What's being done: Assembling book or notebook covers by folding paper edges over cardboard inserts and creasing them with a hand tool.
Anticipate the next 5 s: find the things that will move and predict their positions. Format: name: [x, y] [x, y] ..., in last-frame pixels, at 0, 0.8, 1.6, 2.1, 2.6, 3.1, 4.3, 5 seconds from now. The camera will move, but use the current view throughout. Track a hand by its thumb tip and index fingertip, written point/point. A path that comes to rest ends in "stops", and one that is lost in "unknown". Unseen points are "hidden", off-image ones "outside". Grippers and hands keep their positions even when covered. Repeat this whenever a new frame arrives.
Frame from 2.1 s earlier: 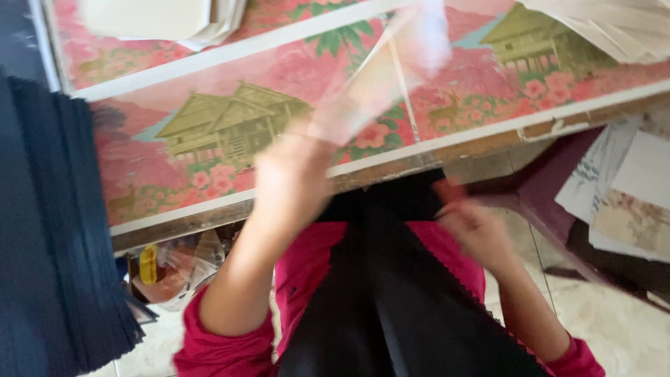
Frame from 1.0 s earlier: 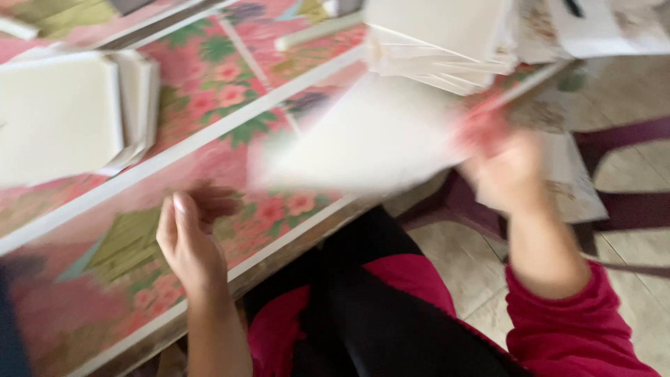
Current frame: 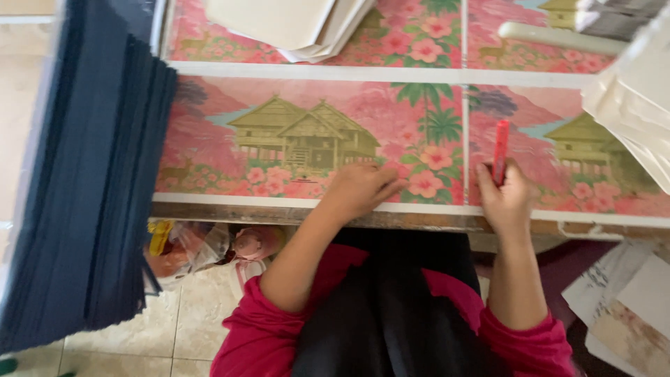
red marker pen: [500, 153] [498, 151] [497, 153] [504, 150] [499, 145] [493, 146] hidden outside
left hand: [403, 182]/[388, 182] [400, 179]/[389, 181] [400, 184]/[393, 182] [400, 182]/[392, 180] [401, 182]/[392, 182] [396, 181]/[385, 181] [393, 182]/[382, 181] [388, 146]/[373, 160]
right hand: [478, 165]/[491, 179] [479, 161]/[490, 175] [476, 163]/[488, 175] [484, 165]/[505, 153] [483, 162]/[506, 146] [476, 163]/[497, 146] unknown

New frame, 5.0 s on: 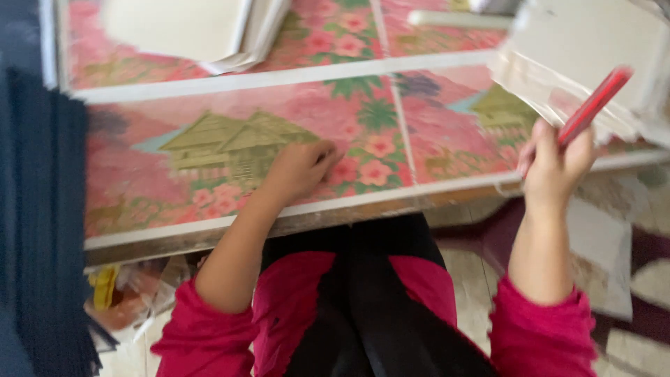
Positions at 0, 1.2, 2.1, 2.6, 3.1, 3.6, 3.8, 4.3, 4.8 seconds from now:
red marker pen: [586, 115] [471, 153] [514, 159] [493, 216] [500, 227] [506, 225] [509, 224] [457, 267] [484, 189]
cream paper-covered cardboard cover: hidden hidden [379, 124] [415, 174] [379, 109] [430, 189] [429, 196] [411, 170] [407, 144]
cream paper-covered cardboard cover: [173, 23] [224, 98] [238, 102] [248, 104] stops
left hand: [336, 154]/[325, 170] [239, 119]/[230, 111] [325, 86]/[321, 101] [436, 261]/[433, 204] [343, 101]/[343, 114] [461, 239]/[468, 219] [469, 228]/[487, 208] [480, 210]/[471, 172] [441, 185]/[464, 173]
right hand: [541, 125]/[552, 105] [456, 165]/[454, 160] [489, 175]/[489, 182] [474, 226]/[473, 222] [484, 233]/[478, 229] [446, 241]/[458, 234] [465, 222]/[491, 212] [438, 270]/[428, 248] [470, 203]/[481, 180]

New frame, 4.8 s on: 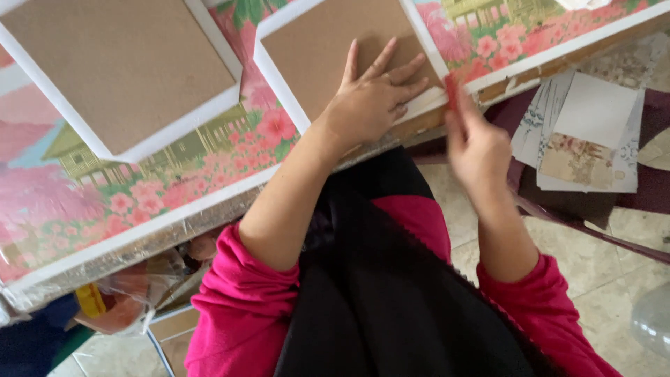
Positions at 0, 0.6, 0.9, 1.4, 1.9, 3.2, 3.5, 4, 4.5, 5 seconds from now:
red marker pen: [454, 103] [403, 121] [368, 155] [493, 141] hidden [449, 101] [442, 109] [388, 125] [463, 95] [454, 120]
cream paper-covered cardboard cover: [349, 63] [349, 62] [353, 67] [383, 72] [401, 128] [347, 71] [351, 65] [350, 66] [349, 64] [292, 133]
left hand: [401, 109]/[428, 85] [337, 140]/[334, 115] [328, 140]/[334, 114] [391, 142]/[413, 126] [453, 130]/[468, 102] [398, 121]/[425, 84] [362, 139]/[358, 95] [329, 142]/[331, 113] [371, 161]/[373, 139] [325, 166]/[312, 131]
right hand: [440, 124]/[448, 91] [402, 153]/[402, 122] [377, 165]/[371, 136] [486, 137]/[492, 114] [448, 157]/[462, 142] [440, 132]/[443, 96] [440, 133]/[445, 103] [393, 152]/[395, 119] [460, 117]/[468, 86] [442, 133]/[457, 107]

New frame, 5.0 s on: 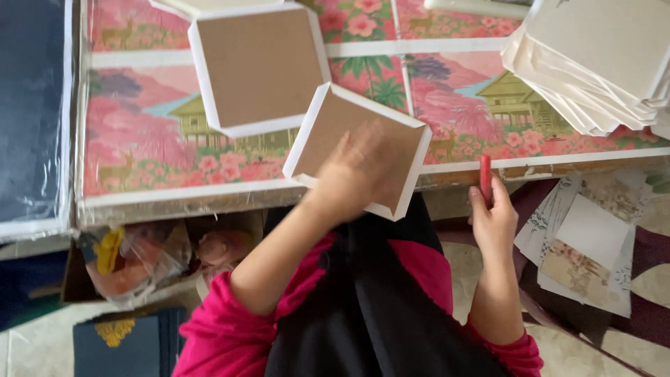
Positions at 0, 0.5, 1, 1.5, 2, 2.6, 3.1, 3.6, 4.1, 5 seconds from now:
red marker pen: [485, 180] [454, 204] [598, 172] [601, 203] [555, 235] [456, 230] [498, 196] [510, 205] [438, 174] [470, 157]
cream paper-covered cardboard cover: [358, 151] [339, 98] [558, 66] [591, 29] stops
cream paper-covered cardboard cover: [262, 69] [262, 69] [262, 69] [260, 68] [322, 83] [405, 152] [404, 177] [397, 136] [390, 123] [386, 127]
left hand: [385, 176]/[384, 146] [307, 138]/[313, 129] [415, 219]/[428, 217] [306, 122]/[291, 87] [278, 143]/[267, 139] [425, 197]/[428, 191] [455, 200]/[477, 180] [449, 189]/[465, 149] [419, 168]/[440, 142] [365, 167]/[373, 147]
right hand: [473, 187]/[488, 171] [436, 209]/[432, 199] [566, 147]/[589, 147] [594, 189]/[603, 176] [554, 220]/[556, 218] [470, 220]/[468, 213] [461, 194]/[499, 182] [486, 213]/[487, 207] [451, 192]/[454, 160] [465, 174]/[470, 152]

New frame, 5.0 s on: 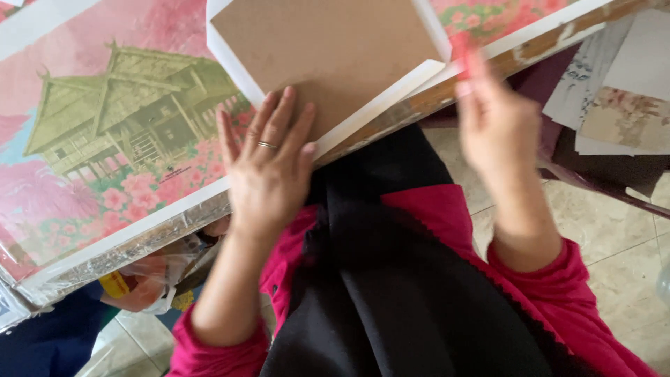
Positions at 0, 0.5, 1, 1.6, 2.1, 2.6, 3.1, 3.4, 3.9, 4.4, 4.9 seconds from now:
red marker pen: [463, 61] [461, 156] [492, 141] [409, 220] [462, 92] [375, 145] [435, 78] [455, 90] [485, 109] outside outside
cream paper-covered cardboard cover: [327, 50] [345, 71] [402, 98] [380, 69] [353, 57] [345, 51] [346, 52] [341, 43] [302, 70] outside outside
left hand: [311, 139]/[310, 106] [351, 40]/outside [453, 115]/[483, 85] [476, 98]/[462, 27] [401, 101]/[450, 55] [364, 146]/[403, 62] [342, 125]/[359, 59] [415, 126]/[403, 78] [212, 97]/[205, 68] [277, 122]/[288, 96] [303, 132]/[314, 119]
right hand: [459, 91]/[461, 53] [451, 155]/[443, 141] [456, 138]/[495, 112] [391, 223]/[397, 203] [450, 115]/[460, 76] [400, 154]/[392, 114] [425, 119]/[420, 78] [345, 206]/[348, 193] [461, 109]/[458, 90] outside outside

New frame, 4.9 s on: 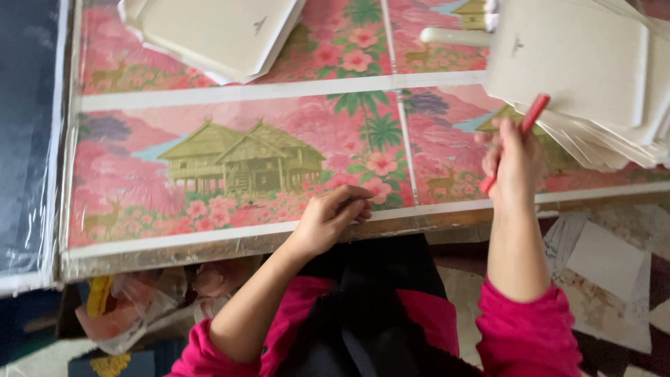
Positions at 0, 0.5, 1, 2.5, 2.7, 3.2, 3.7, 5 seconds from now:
red marker pen: [515, 143] [535, 115] [470, 216] [379, 197] [376, 202] [374, 199] [431, 155] [397, 248]
cream paper-covered cardboard cover: [215, 29] [215, 29] [212, 26] [322, 144] [321, 150] [315, 153] [311, 138] [289, 187]
cream paper-covered cardboard cover: hidden hidden hidden [340, 149] [339, 154] [334, 154] [348, 145] [357, 169]
left hand: [363, 204]/[371, 199] [379, 223]/[385, 210] [263, 82]/[249, 58] [344, 210]/[336, 174] [334, 206]/[331, 174] [329, 201]/[329, 176] [298, 175]/[302, 158] [358, 246]/[324, 178]
right hand: [503, 122]/[490, 124] [515, 95]/[499, 104] [449, 204]/[443, 198] [355, 189]/[364, 187] [346, 193]/[354, 189] [351, 186]/[344, 180] [410, 137]/[411, 118] [356, 250]/[348, 216]

